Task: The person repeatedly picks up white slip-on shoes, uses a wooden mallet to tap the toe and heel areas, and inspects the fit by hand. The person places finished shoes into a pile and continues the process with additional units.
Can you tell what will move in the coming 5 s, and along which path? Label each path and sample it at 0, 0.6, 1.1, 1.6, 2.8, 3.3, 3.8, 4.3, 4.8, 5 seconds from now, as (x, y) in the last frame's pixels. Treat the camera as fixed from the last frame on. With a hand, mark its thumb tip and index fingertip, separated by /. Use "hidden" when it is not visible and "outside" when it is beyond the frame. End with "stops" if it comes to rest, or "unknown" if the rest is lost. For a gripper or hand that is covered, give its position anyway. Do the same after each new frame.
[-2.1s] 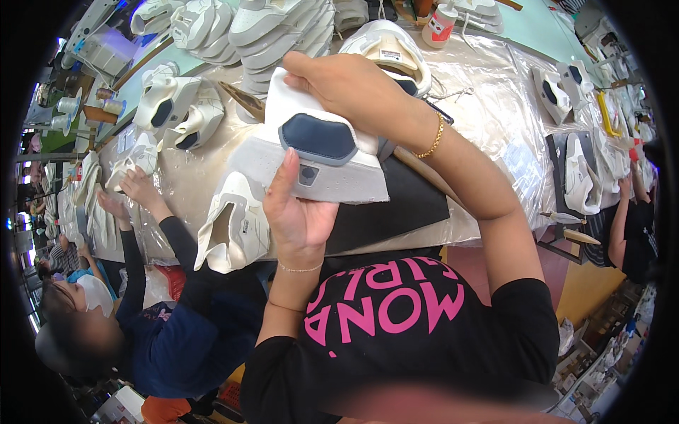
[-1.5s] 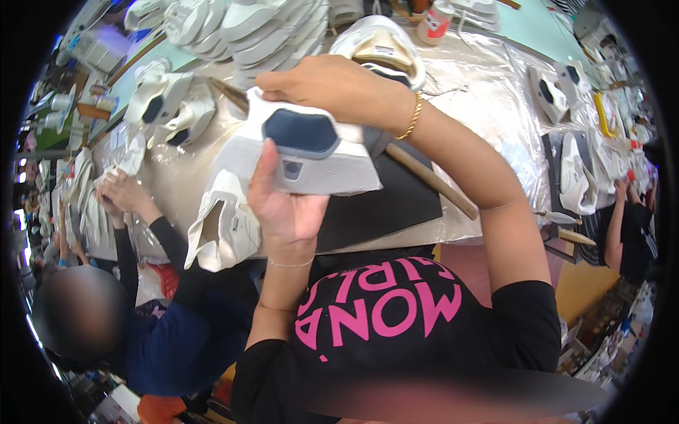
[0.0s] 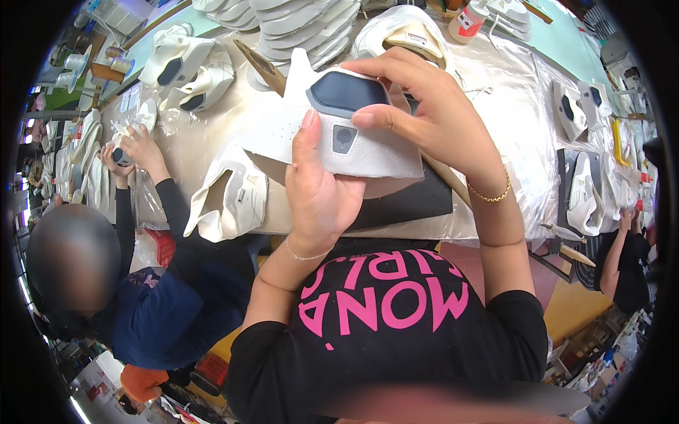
white shoe upper with navy heel patch: (334, 122) (326, 105) (353, 142) (352, 138) (355, 135) (356, 146) stops
left hand: (299, 116)/(338, 86) (312, 157)/(333, 109) (343, 238)/(340, 230) (354, 215)/(352, 208) (358, 160)/(352, 83) (357, 159)/(351, 81) (350, 199)/(359, 185) (356, 221)/(360, 204) (361, 216)/(362, 201) (358, 215)/(361, 200)
right hand: (357, 123)/(354, 73) (372, 162)/(364, 104) (387, 223)/(373, 217) (383, 209)/(373, 192) (379, 152)/(376, 131) (375, 154)/(380, 137) (384, 189)/(371, 180) (398, 213)/(376, 192) (396, 210)/(374, 190) (385, 204)/(366, 179)

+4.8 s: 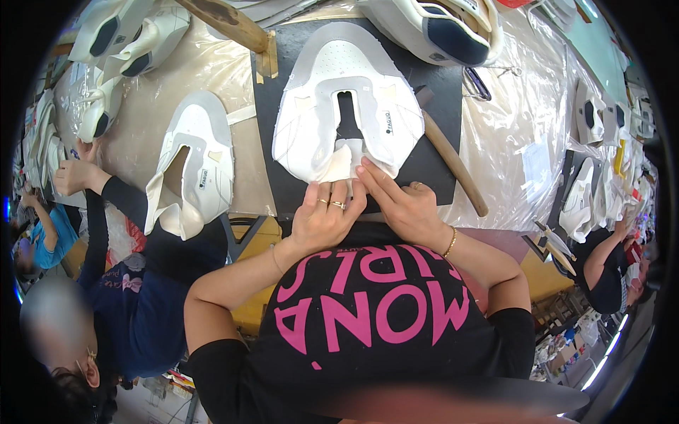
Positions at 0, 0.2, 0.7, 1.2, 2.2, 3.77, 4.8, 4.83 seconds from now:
white shoe upper with navy heel patch: (347, 108) (346, 107) (347, 117) (341, 78) (325, 69) (342, 55) (256, 45) (256, 45)
left hand: (349, 199)/(351, 181) (345, 196)/(349, 180) (351, 215)/(366, 209) (321, 146)/(320, 126) (318, 97)/(307, 90) (321, 73)/(312, 71) (277, 71)/(271, 49) (275, 71)/(268, 50)
right hand: (390, 194)/(367, 169) (377, 185)/(358, 155) (387, 195)/(378, 178) (350, 168)/(347, 149) (350, 111)/(352, 103) (324, 117)/(321, 75) (290, 124)/(288, 74) (289, 124)/(289, 75)

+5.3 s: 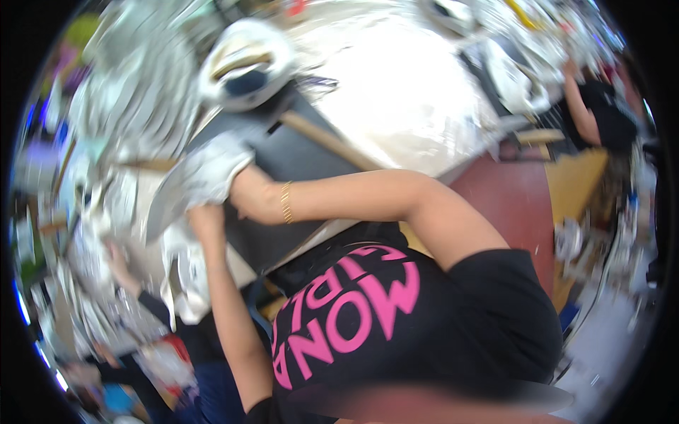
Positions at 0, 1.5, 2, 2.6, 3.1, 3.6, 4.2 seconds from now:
white shoe upper with navy heel patch: (199, 180) (211, 159) (209, 163) (259, 189) (261, 192) (260, 199) (264, 223)
left hand: (213, 191)/(209, 185) (225, 176)/(226, 171) (231, 194)/(221, 183) (268, 236)/(269, 204) (281, 240)/(281, 224) (285, 245)/(267, 215) (294, 263)/(286, 241)
right hand: (241, 213)/(217, 180) (233, 200)/(216, 179) (259, 206)/(266, 187) (317, 220)/(316, 210) (333, 219)/(328, 218) (324, 240)/(318, 229) (313, 251)/(308, 253)

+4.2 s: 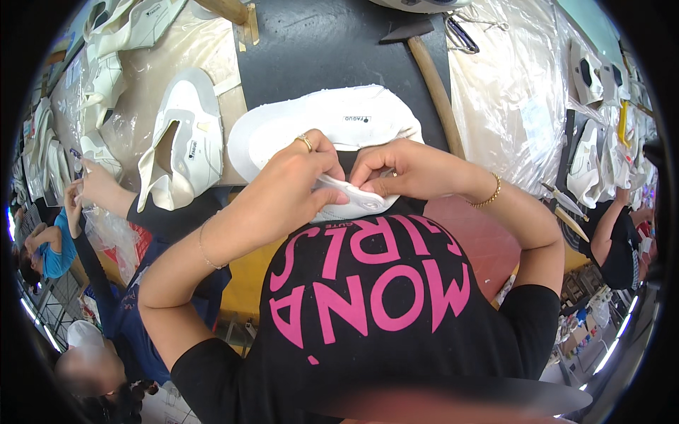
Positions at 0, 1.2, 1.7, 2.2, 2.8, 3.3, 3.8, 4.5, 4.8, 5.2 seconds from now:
white shoe upper with navy heel patch: (324, 132) (330, 135) (324, 130) (333, 139) (342, 95) (274, 27) (325, 44) (369, 110) (378, 105) (385, 103)
left hand: (338, 198)/(342, 168) (345, 204)/(345, 194) (330, 164)/(325, 153) (347, 180)/(335, 171) (350, 192)/(360, 160) (316, 129)/(322, 99) (329, 121)/(326, 107) (346, 154)/(334, 113) (355, 153)/(343, 113) (360, 138)/(348, 98)
right hand: (364, 194)/(354, 192) (356, 197)/(352, 197) (375, 191)/(375, 158) (370, 202)/(383, 184) (410, 137)/(401, 120) (371, 68)/(358, 56) (335, 70)/(323, 56) (357, 117)/(360, 105) (362, 110)/(366, 97) (357, 93)/(369, 91)

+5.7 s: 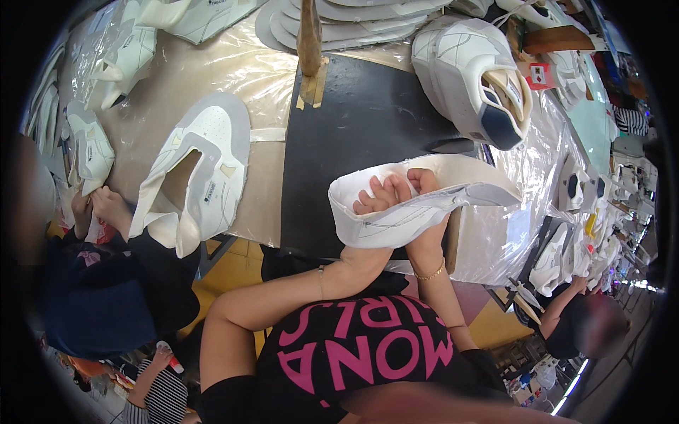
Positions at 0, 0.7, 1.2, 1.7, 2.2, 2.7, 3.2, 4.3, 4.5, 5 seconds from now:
white shoe upper with navy heel patch: (416, 199) (426, 207) (422, 201) (404, 136) (434, 166) (377, 246) (388, 251) (382, 207) (401, 225) (442, 239)
left hand: (382, 216)/(389, 182) (389, 218)/(405, 184) (381, 218)/(396, 187) (396, 208)/(402, 188) (366, 235)/(358, 222) (336, 275)/(328, 254) (349, 280)/(333, 257) (355, 185)/(364, 165) (391, 296)/(386, 212) (426, 290)/(398, 196)
right hand: (390, 190)/(403, 176) (412, 195)/(419, 193) (408, 192)/(414, 192) (391, 156)/(399, 135) (388, 211)/(373, 193) (378, 252)/(371, 227) (375, 256)/(375, 235) (440, 184)/(408, 194) (467, 179)/(441, 183) (361, 292)/(498, 208)

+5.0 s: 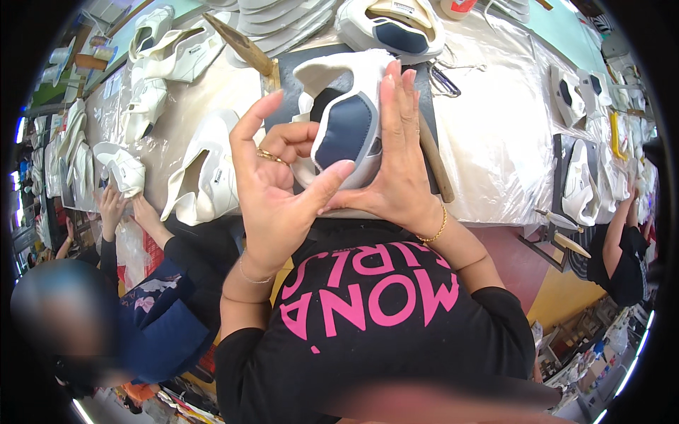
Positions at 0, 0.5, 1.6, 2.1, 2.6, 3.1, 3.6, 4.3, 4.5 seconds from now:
white shoe upper with navy heel patch: (345, 119) (354, 152) (346, 127) (334, 137) (341, 143) (256, 96) (286, 109) (291, 96) (294, 99)
wooden-handled hammer: (430, 146) (430, 146) (430, 146) (430, 146) (430, 146) (426, 131) (407, 140) (410, 121) (415, 136)
left hand: (351, 167)/(278, 92) (352, 189)/(319, 86) (260, 134)/(266, 118) (348, 184)/(336, 142) (296, 151)/(321, 135) (304, 167)/(295, 146) (302, 163)/(303, 155) (301, 153)/(302, 147) (300, 154)/(300, 147)
right hand: (320, 204)/(388, 78) (361, 203)/(374, 121) (384, 156)/(402, 126) (360, 206)/(375, 171) (344, 230)/(359, 200) (396, 118)/(408, 93) (396, 151)/(390, 117) (390, 130)/(381, 96) (381, 135)/(365, 105)

